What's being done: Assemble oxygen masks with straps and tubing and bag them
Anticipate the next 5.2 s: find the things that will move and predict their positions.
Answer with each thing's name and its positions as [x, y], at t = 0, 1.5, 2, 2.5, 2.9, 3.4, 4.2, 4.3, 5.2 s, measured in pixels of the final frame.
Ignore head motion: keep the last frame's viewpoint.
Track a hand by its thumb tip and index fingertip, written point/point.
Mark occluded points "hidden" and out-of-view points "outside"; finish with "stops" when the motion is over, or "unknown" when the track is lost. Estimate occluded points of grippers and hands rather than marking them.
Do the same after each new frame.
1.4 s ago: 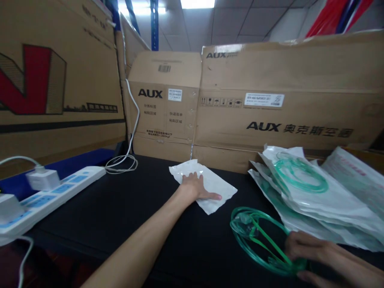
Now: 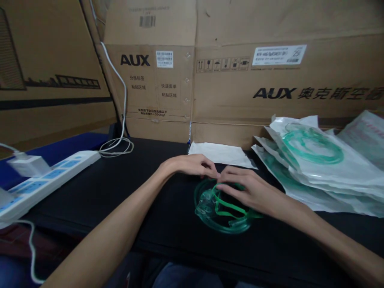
coiled green oxygen tubing: [223, 206] [231, 211] [231, 211] [231, 211] [228, 213] [233, 210] [231, 202] [230, 202] [230, 190]
clear green oxygen mask: [208, 202] [209, 202] [209, 202] [208, 204] [207, 201] [212, 190] [218, 176] [218, 176] [222, 165]
green elastic strap: [231, 210] [243, 215] [243, 215] [243, 215] [240, 215] [242, 212] [241, 204] [241, 203] [239, 191]
left hand: [220, 178]/[215, 179] [218, 202]/[225, 193] [219, 203]/[224, 195] [211, 207]/[222, 195] [216, 200]/[218, 193] [215, 194]/[222, 188] [220, 171]/[218, 175] [219, 170]/[216, 174] [219, 160]/[232, 154]

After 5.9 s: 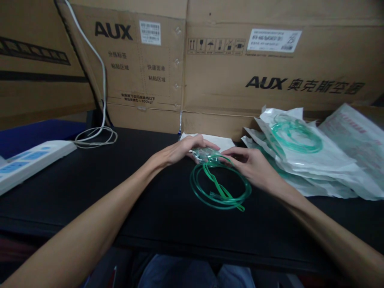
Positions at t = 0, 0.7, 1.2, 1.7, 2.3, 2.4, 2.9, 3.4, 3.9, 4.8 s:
coiled green oxygen tubing: [220, 183] [220, 184] [219, 186] [218, 187] [219, 185] [218, 185] [219, 186] [229, 204] [228, 201] [217, 176]
clear green oxygen mask: [205, 154] [206, 158] [204, 162] [203, 158] [163, 165] [161, 170] [160, 170] [159, 169] [159, 169] hidden
green elastic strap: [221, 189] [219, 189] [217, 187] [213, 183] [172, 182] [171, 184] [172, 200] stops
left hand: [209, 146]/[220, 153] [216, 159]/[213, 162] [213, 159]/[210, 164] [211, 164]/[212, 160] [178, 162]/[178, 165] [175, 167]/[175, 169] [205, 172]/[198, 164] [215, 181]/[212, 175] [211, 177]/[208, 175] [209, 155]/[211, 154]
right hand: [218, 157]/[217, 161] [219, 161]/[214, 164] [216, 161]/[215, 167] [215, 163]/[216, 171] [218, 162]/[216, 164] [218, 163]/[216, 164] [228, 170]/[234, 173] [228, 176]/[225, 175] unknown

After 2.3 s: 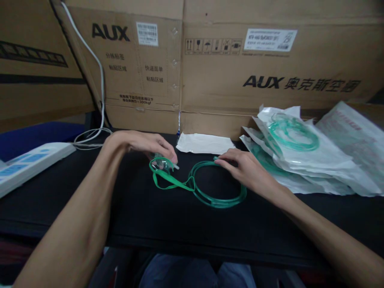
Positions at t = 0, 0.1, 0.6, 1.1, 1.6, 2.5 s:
coiled green oxygen tubing: [217, 184] [217, 184] [217, 185] [227, 203] [225, 199] [215, 175]
green elastic strap: [170, 182] [170, 184] [171, 199] stops
left hand: [176, 162]/[177, 165] [173, 167]/[173, 169] [203, 172]/[197, 163] [213, 180]/[211, 174] [210, 176]/[206, 174] [207, 154]/[209, 154]
right hand: [216, 162]/[215, 163] [216, 162]/[214, 163] [226, 169]/[232, 172] [226, 175]/[224, 174] unknown

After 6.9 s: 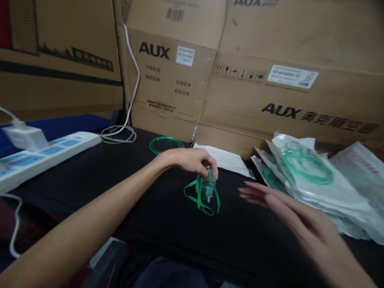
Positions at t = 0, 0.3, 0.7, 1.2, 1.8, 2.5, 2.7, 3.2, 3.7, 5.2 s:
clear green oxygen mask: [208, 182] [227, 170] [234, 170] [233, 179] [243, 189] [234, 188] [230, 187] [230, 189] [230, 186] [228, 180]
green elastic strap: [200, 198] [219, 182] [231, 187] [227, 190] [207, 178] [211, 187] [213, 187] [214, 183] [211, 167] [222, 167]
left hand: [208, 177]/[216, 179] [220, 161]/[233, 159] [230, 173]/[229, 166] [232, 175]/[228, 181] [208, 155]/[203, 162] [230, 182]/[219, 184] [232, 177]/[220, 178] [237, 168]/[228, 172] [226, 137]/[215, 146] [230, 172]/[221, 169]
right hand: [251, 191]/[237, 183] [228, 165]/[218, 161] [235, 165]/[228, 169] [235, 172]/[231, 165] [241, 182]/[240, 186] [235, 174]/[236, 182] [230, 178]/[230, 178] [230, 181]/[229, 186] [229, 178]/[230, 182] [235, 173]/[232, 181]

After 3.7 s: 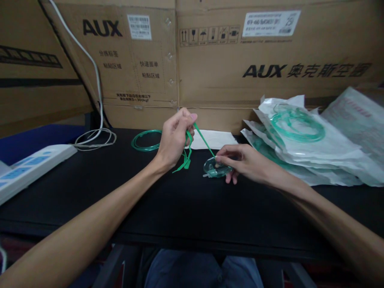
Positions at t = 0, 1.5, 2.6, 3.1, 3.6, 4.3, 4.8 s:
clear green oxygen mask: [217, 167] [214, 161] [219, 158] [219, 155] [218, 156] [218, 156] [216, 159]
green elastic strap: [188, 152] [205, 149] [188, 167] [172, 151] [95, 173] [106, 184] [100, 172]
left hand: [197, 115]/[187, 128] [214, 153]/[205, 151] [218, 161]/[219, 153] [200, 118]/[188, 143] [121, 140]/[119, 160] [111, 190]/[107, 183] [122, 163]/[120, 157]
right hand: [213, 159]/[216, 163] [219, 152]/[219, 161] [219, 155]/[223, 165] [221, 148]/[230, 163] [220, 149]/[232, 164] [219, 149]/[229, 166] [217, 150]/[224, 167]

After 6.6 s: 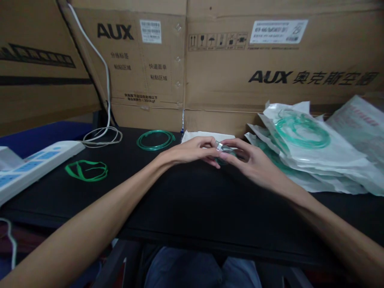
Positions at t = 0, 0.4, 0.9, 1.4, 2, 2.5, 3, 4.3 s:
clear green oxygen mask: [224, 150] [224, 155] [222, 160] [224, 160] [227, 160] [230, 158] [234, 161] [229, 151]
left hand: [228, 154]/[220, 155] [219, 153]/[222, 154] [218, 153]/[222, 156] [221, 156]/[221, 158] [224, 155]/[223, 158] [229, 154]/[226, 160] [230, 154]/[230, 158] [222, 154]/[222, 146]
right hand: [220, 155]/[218, 147] [220, 156]/[215, 147] [220, 155]/[213, 152] [222, 153]/[215, 155] [224, 153]/[217, 153] [228, 152]/[219, 151] [230, 151]/[222, 155] [221, 157]/[220, 147]

